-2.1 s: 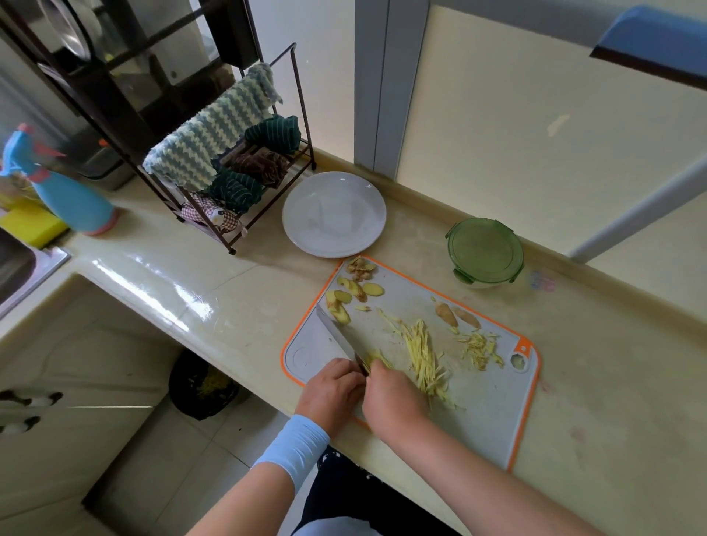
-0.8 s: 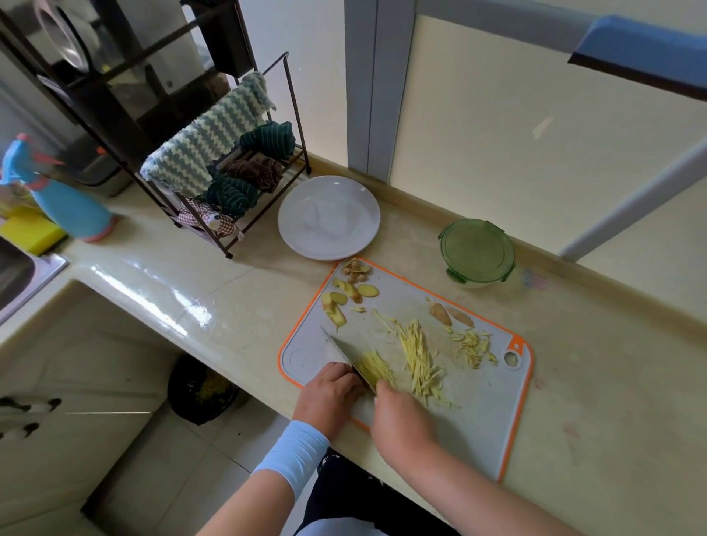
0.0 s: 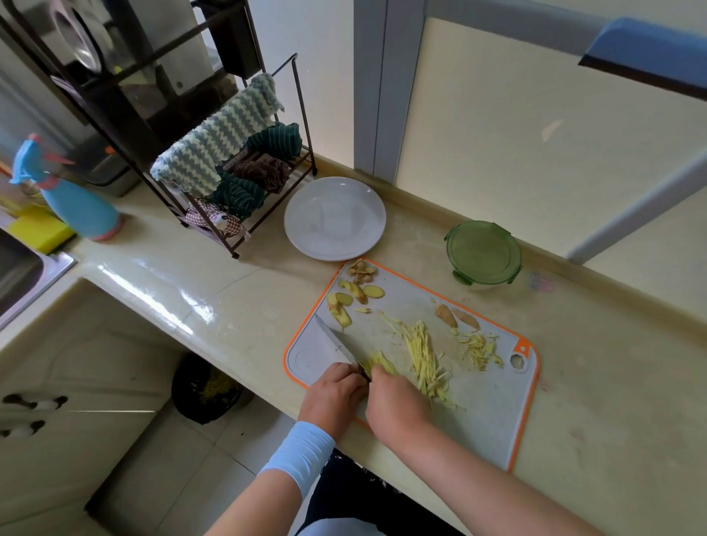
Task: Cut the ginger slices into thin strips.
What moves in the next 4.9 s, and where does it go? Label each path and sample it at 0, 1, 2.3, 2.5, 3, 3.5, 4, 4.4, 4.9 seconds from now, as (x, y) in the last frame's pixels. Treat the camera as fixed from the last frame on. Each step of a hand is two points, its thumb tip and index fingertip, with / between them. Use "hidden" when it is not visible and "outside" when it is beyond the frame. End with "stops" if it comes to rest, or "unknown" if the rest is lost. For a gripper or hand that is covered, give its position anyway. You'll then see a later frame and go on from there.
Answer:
cleaver with black handle: (347, 356) (367, 376) (360, 368) (364, 374) (363, 374) (351, 360) (346, 357) (363, 375) (357, 368)
right hand: (374, 386)/(374, 379) (393, 408)/(391, 408) (390, 401)/(391, 401) (393, 410)/(391, 408) (397, 409)/(392, 405) (374, 392)/(379, 384) (371, 389)/(372, 382) (395, 412)/(392, 410) (385, 402)/(386, 397)

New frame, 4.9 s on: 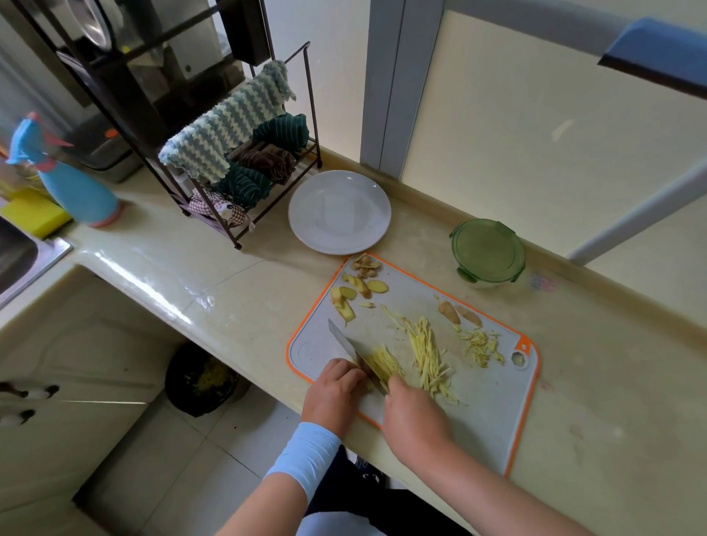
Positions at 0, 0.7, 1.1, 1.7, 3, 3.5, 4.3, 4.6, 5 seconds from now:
cleaver with black handle: (361, 362) (365, 368) (348, 341) (350, 344) (351, 357) (363, 368) (344, 355) (352, 358) (345, 354)
right hand: (389, 397)/(390, 391) (395, 404)/(395, 402) (372, 369)/(371, 371) (375, 376)/(374, 375) (375, 394)/(378, 385) (393, 404)/(392, 402) (371, 385)/(372, 379) (378, 390)/(383, 385) (371, 386)/(374, 380)

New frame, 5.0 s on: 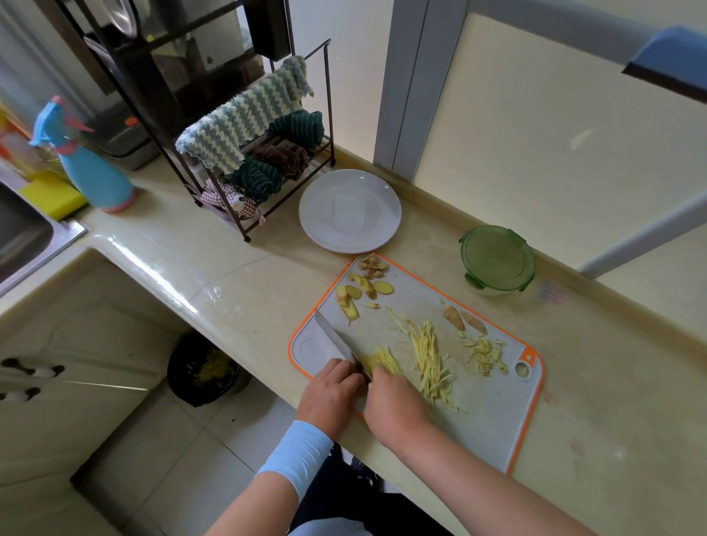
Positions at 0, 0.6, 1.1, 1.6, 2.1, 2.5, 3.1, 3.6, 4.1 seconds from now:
cleaver with black handle: (347, 353) (351, 359) (360, 374) (353, 362) (339, 352) (352, 369) (359, 377) (352, 365) (342, 356)
right hand: (371, 387)/(374, 380) (374, 394)/(378, 388) (397, 410)/(391, 400) (378, 395)/(382, 389) (368, 383)/(364, 373) (381, 404)/(383, 396) (394, 412)/(390, 399) (384, 404)/(383, 397) (369, 390)/(368, 386)

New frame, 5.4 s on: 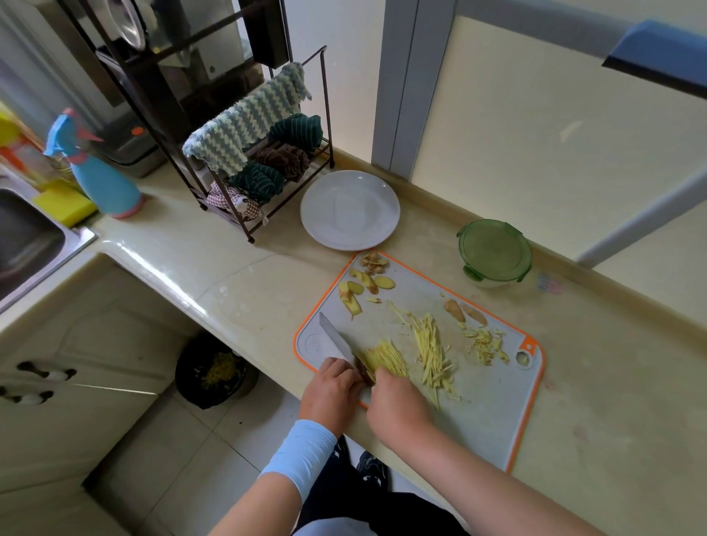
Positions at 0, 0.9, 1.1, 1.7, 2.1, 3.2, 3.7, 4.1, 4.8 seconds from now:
cleaver with black handle: (349, 355) (363, 370) (352, 357) (420, 331) (405, 367) (429, 365) (437, 356) (473, 335) (426, 346)
stack of ginger slices and strips: (383, 358) (387, 362) (387, 359) (407, 366) (438, 353) (458, 338) (458, 332) (458, 332) (470, 331)
pile of thin ginger strips: (431, 351) (431, 351) (431, 351) (427, 368) (439, 342) (472, 338) (473, 333) (473, 333) (488, 333)
left hand: (360, 377)/(359, 386) (359, 377)/(358, 388) (358, 377)/(357, 389) (377, 339)/(381, 336) (337, 353)/(347, 343) (376, 367)/(377, 355) (359, 300)/(375, 294) (391, 327)/(416, 317) (373, 304)/(389, 292)
right hand: (376, 389)/(378, 385) (391, 403)/(394, 407) (376, 388)/(378, 387) (446, 361)/(454, 369) (440, 395)/(450, 404) (459, 393)/(475, 406) (454, 388)/(466, 402) (489, 364)/(501, 379) (466, 372)/(471, 379)

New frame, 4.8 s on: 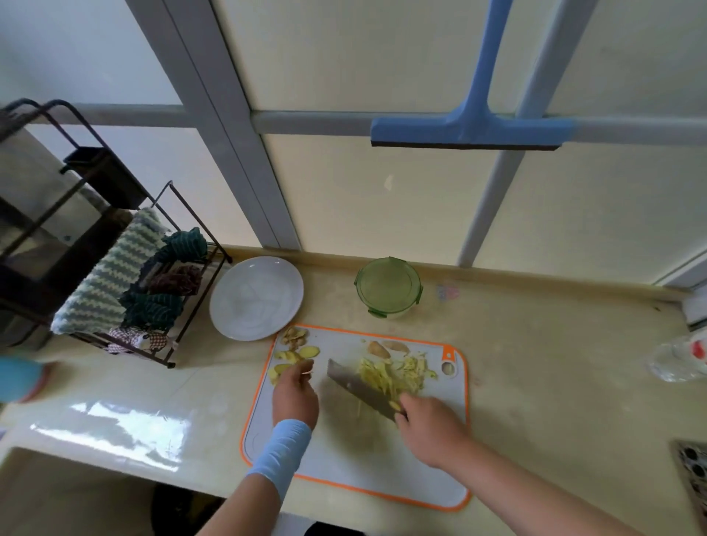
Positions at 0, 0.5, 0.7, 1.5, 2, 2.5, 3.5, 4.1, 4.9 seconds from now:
cleaver with black handle: (368, 393) (384, 389) (389, 399) (409, 381) (405, 370) stops
stack of ginger slices and strips: (377, 378) (395, 374) (395, 377) (405, 362) hidden hidden hidden hidden hidden
pile of thin ginger strips: (387, 376) (401, 373) (402, 376) (417, 392) stops
overlapping ginger slices: (278, 371) (278, 371) (278, 371) (278, 371) (278, 371) (283, 376) (292, 385) (324, 400) (316, 421)
left hand: (298, 383)/(310, 363) (316, 391)/(328, 371) (320, 387)/(335, 369) (354, 384)/(366, 375) (391, 389)/(393, 375) (290, 371)/(300, 357) (284, 393)/(291, 376) (298, 402)/(296, 393) (305, 430)/(312, 410)
right hand: (396, 410)/(404, 413) (408, 412)/(415, 418) (414, 417)/(422, 418) (442, 397)/(449, 393) (451, 392)/(438, 383) (346, 377)/(343, 376) (297, 375)/(299, 377) (321, 400)/(320, 403) (323, 419)/(327, 432)

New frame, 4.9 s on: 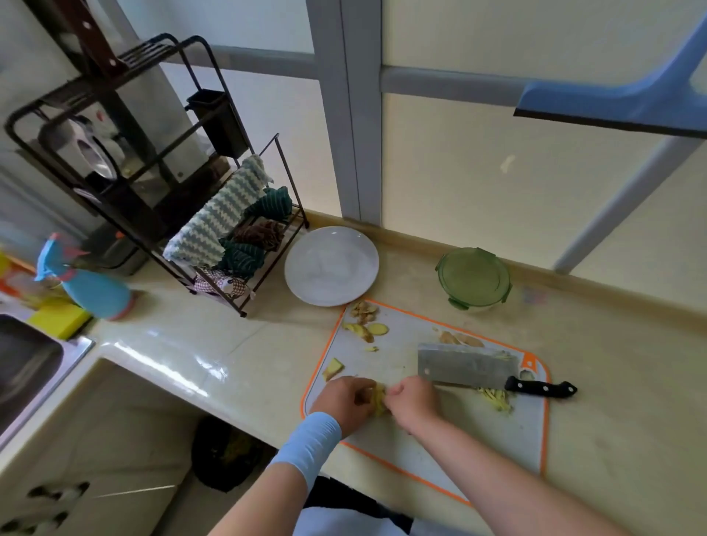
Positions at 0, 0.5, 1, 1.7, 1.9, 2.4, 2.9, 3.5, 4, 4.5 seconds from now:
long ginger slice: (333, 369) (337, 371) (341, 373) (340, 363) (340, 363) (372, 370) (392, 365) (398, 397) (392, 391) (389, 402)
oval ginger slice: (377, 328) (377, 328) (374, 328) (390, 400) stops
left hand: (369, 404)/(376, 387) (367, 374)/(374, 364) (336, 368)/(342, 351) (336, 363)/(336, 360) (334, 360)/(337, 354) (361, 370)/(369, 361) (388, 362)/(394, 369) (399, 405)/(395, 385) (391, 389)/(395, 380) (348, 327)/(353, 320)
right hand: (387, 398)/(394, 411) (382, 359)/(384, 356) (382, 327)/(379, 324) (390, 403)/(387, 404) (389, 402)/(392, 406) (399, 379)/(397, 382) (393, 368)/(396, 366) (406, 390)/(403, 394) (397, 379)/(398, 383) (360, 335)/(364, 327)

